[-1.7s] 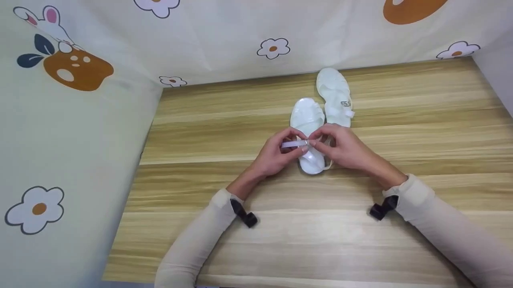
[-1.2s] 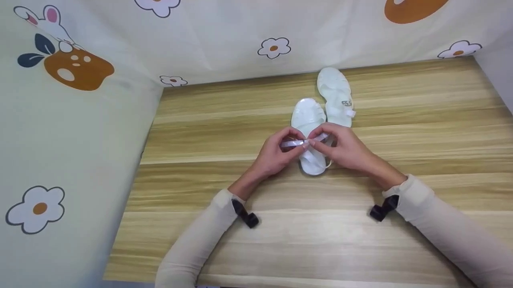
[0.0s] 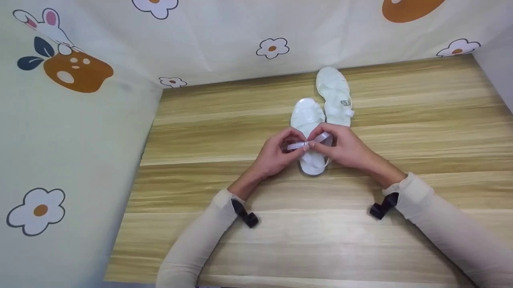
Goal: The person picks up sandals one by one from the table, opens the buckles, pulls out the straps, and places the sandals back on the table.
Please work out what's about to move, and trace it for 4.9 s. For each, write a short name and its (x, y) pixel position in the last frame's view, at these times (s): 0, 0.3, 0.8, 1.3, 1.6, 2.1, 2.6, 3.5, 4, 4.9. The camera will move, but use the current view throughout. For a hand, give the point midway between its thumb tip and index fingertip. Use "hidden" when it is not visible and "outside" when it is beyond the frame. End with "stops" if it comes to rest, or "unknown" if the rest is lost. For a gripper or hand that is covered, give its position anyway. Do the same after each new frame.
white buckled sandal: (309, 134) (309, 134) (309, 135) (309, 135) (309, 135) (309, 136) (309, 136) (310, 136) (310, 136) (299, 110)
left hand: (303, 146) (301, 147) (300, 145) (301, 145) (302, 146) (298, 145) (298, 144) (298, 143) (299, 141) (286, 115)
right hand: (306, 146) (307, 146) (310, 144) (305, 143) (306, 145) (309, 143) (312, 140) (321, 137) (312, 143) (294, 123)

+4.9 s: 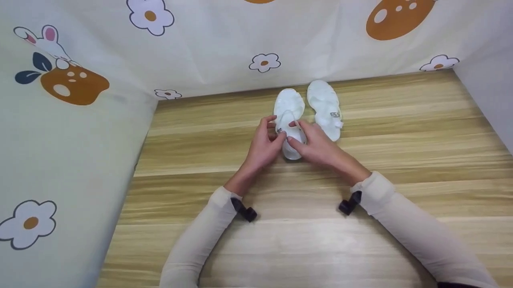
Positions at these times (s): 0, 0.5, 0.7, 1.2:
left hand: (278, 127) (276, 117) stops
right hand: (286, 134) (284, 124) (284, 121) (289, 118)

